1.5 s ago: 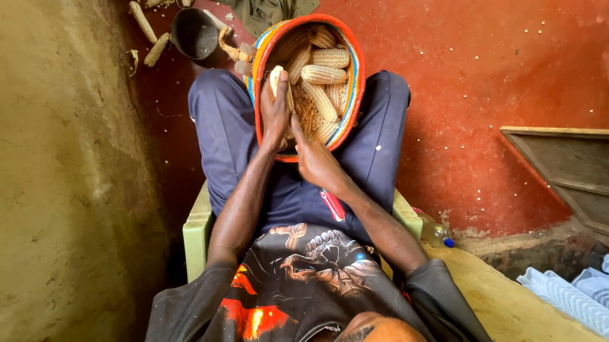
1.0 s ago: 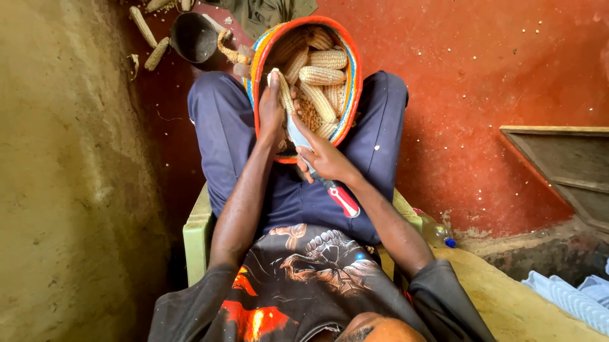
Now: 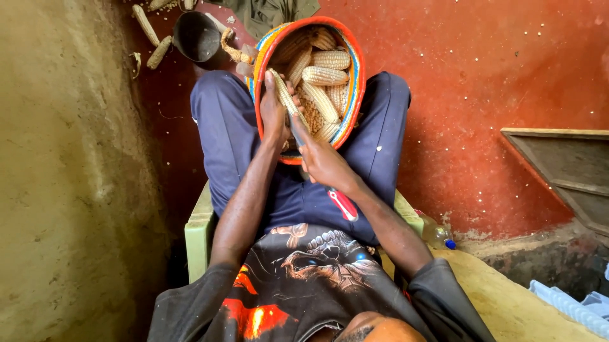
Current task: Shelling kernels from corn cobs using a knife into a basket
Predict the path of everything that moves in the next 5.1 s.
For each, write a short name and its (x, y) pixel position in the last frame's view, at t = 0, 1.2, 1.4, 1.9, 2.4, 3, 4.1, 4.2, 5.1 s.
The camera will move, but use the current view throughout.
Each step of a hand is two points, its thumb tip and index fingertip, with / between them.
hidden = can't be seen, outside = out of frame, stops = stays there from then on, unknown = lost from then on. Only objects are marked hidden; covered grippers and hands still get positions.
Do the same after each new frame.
knife with red and black handle: (320, 173) (321, 175) (321, 172) (317, 169) (321, 167) (315, 167) (314, 163) (316, 159) (325, 154)
left hand: (267, 75)/(283, 78) (269, 77)/(288, 83) (266, 79)/(289, 84) (271, 78)/(294, 89) (274, 79)/(295, 94) (265, 77)/(290, 88) (277, 80)/(278, 74) stops
right hand: (302, 151)/(294, 115) (310, 150)/(298, 113) (308, 145)/(296, 108) (308, 146)/(295, 104) (302, 144)/(290, 109) (301, 144)/(290, 106) (303, 140)/(291, 95) (301, 135)/(292, 93) (307, 138)/(295, 105)

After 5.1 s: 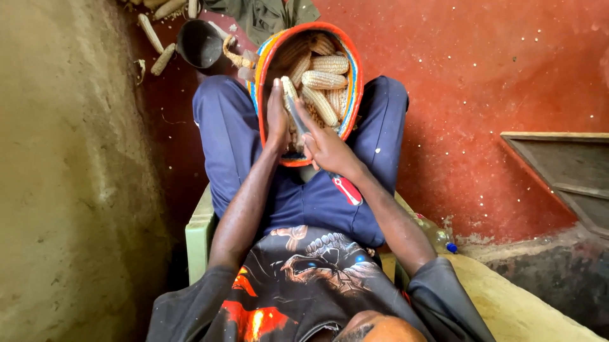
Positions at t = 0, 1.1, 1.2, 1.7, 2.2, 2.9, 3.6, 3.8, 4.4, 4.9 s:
knife with red and black handle: (323, 155) (332, 150) (327, 152) (323, 153) (331, 148) (330, 137) (327, 128) (326, 120) (327, 100) (321, 95)
pale corn cob: (289, 92) (294, 96) (293, 96) (293, 100) (298, 99) (304, 105) (308, 115) (304, 109) (291, 107) (295, 111)
left hand: (278, 84)/(280, 79) (284, 87)/(297, 87) (286, 86)/(289, 82) (282, 89)/(293, 83) (288, 89)/(296, 93) (295, 91)/(302, 102) (304, 92)/(314, 114) (300, 87)/(310, 101) (301, 89)/(290, 85) (300, 89)/(295, 79)
right hand: (305, 139)/(293, 106) (307, 137)/(297, 99) (306, 138)/(295, 102) (307, 131)/(302, 95) (311, 128)/(305, 89) (317, 109)/(316, 74) (309, 106)/(312, 71) (313, 98)/(322, 64) (313, 94)/(325, 63) (308, 113)/(305, 96)

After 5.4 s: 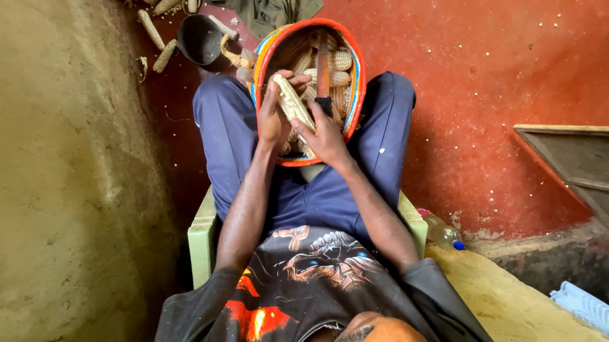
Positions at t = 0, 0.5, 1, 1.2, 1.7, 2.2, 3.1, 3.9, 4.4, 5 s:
knife with red and black handle: (324, 93) (326, 80) stops
pale corn cob: (295, 105) (304, 96) (309, 99) (310, 101) (307, 107) (313, 107) (310, 102) (313, 100) (308, 102) (314, 100)
left hand: (272, 82)/(289, 72) (290, 84)/(295, 71) (301, 89)/(300, 71) (303, 87)/(300, 66) (297, 88)/(303, 67) (301, 92)/(306, 71) (299, 88)/(294, 78) (305, 91)/(302, 84) (295, 86)/(292, 85) (305, 88)/(302, 87)
right hand: (291, 123)/(302, 102) (290, 106)/(300, 94) (299, 109)/(304, 99) (299, 112)/(305, 100) (302, 107)/(303, 97) (300, 111)/(309, 105) (304, 118)/(310, 100) (304, 123)/(313, 108) (303, 131)/(308, 108) (305, 125)/(316, 102)

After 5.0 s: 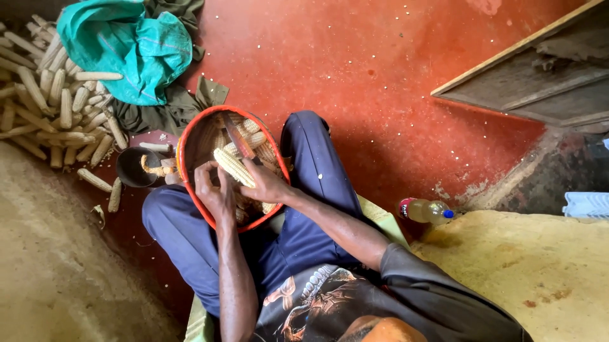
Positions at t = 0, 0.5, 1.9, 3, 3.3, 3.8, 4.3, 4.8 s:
pale corn cob: (235, 169) (233, 168) (228, 173) (243, 179) (241, 181) (241, 183) (239, 180) (244, 182)
left hand: (219, 165)/(217, 165) (221, 165)/(208, 154) (209, 163)/(215, 151) (219, 167)/(223, 153) stops
right hand: (240, 192)/(239, 169) (232, 181)/(238, 162) (219, 184)/(214, 164) (223, 174)/(224, 169) (225, 171)/(223, 167) (227, 162)/(226, 172) (223, 166)/(218, 165) (219, 172)/(221, 170)

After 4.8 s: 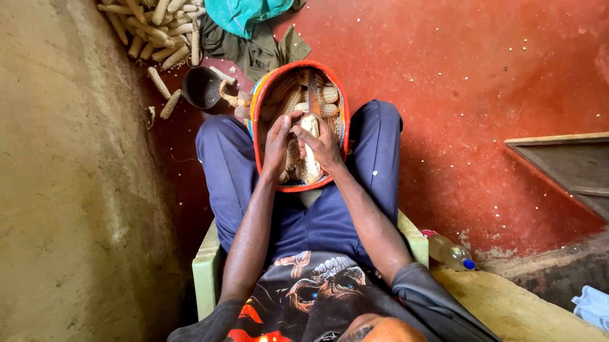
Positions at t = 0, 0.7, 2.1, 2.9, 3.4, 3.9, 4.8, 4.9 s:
pale corn cob: (311, 147) (306, 148) (310, 140) (304, 122) (291, 129) (292, 138) (288, 142) (292, 147)
left hand: (288, 117)/(300, 112) (282, 117)/(292, 113) (284, 115)/(300, 115) (295, 126)/(277, 108) (271, 113)/(275, 100) (288, 104)/(294, 106) (278, 108)/(284, 103) (278, 111)/(283, 110)
right hand: (296, 127)/(296, 126) (292, 131)/(292, 125) (295, 128)/(300, 117) (313, 118)/(320, 109) (305, 133)/(307, 121) (291, 135)/(294, 122) (294, 132)/(289, 138) (289, 125)/(289, 129)

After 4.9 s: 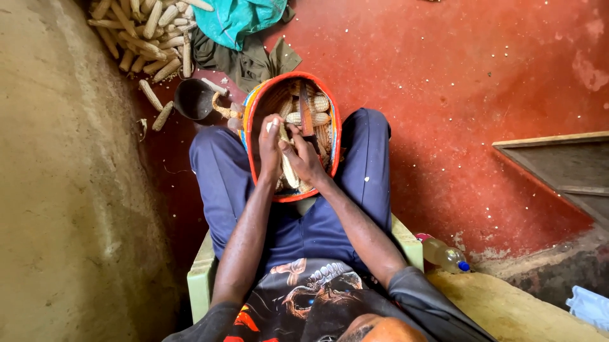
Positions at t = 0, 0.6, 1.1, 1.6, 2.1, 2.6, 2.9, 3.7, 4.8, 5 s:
pale corn cob: (285, 155) (284, 156) (283, 157) (283, 157) (281, 156) (281, 141) (279, 142) (277, 144) (284, 143) (282, 144)
left hand: (269, 120)/(274, 119) (277, 119)/(282, 121) (273, 120)/(280, 122) (272, 120)/(279, 121) (268, 119)/(279, 117) (276, 124)/(276, 113) (282, 126)/(273, 114) (281, 122)/(273, 110) (296, 139)/(276, 107) (295, 137)/(277, 111)
right hand: (280, 133)/(281, 137) (282, 136)/(279, 145) (281, 136)/(281, 147) (277, 133)/(280, 145) (280, 136)/(281, 147) (296, 126)/(292, 132) (304, 124)/(299, 134) (303, 124)/(298, 131) stops

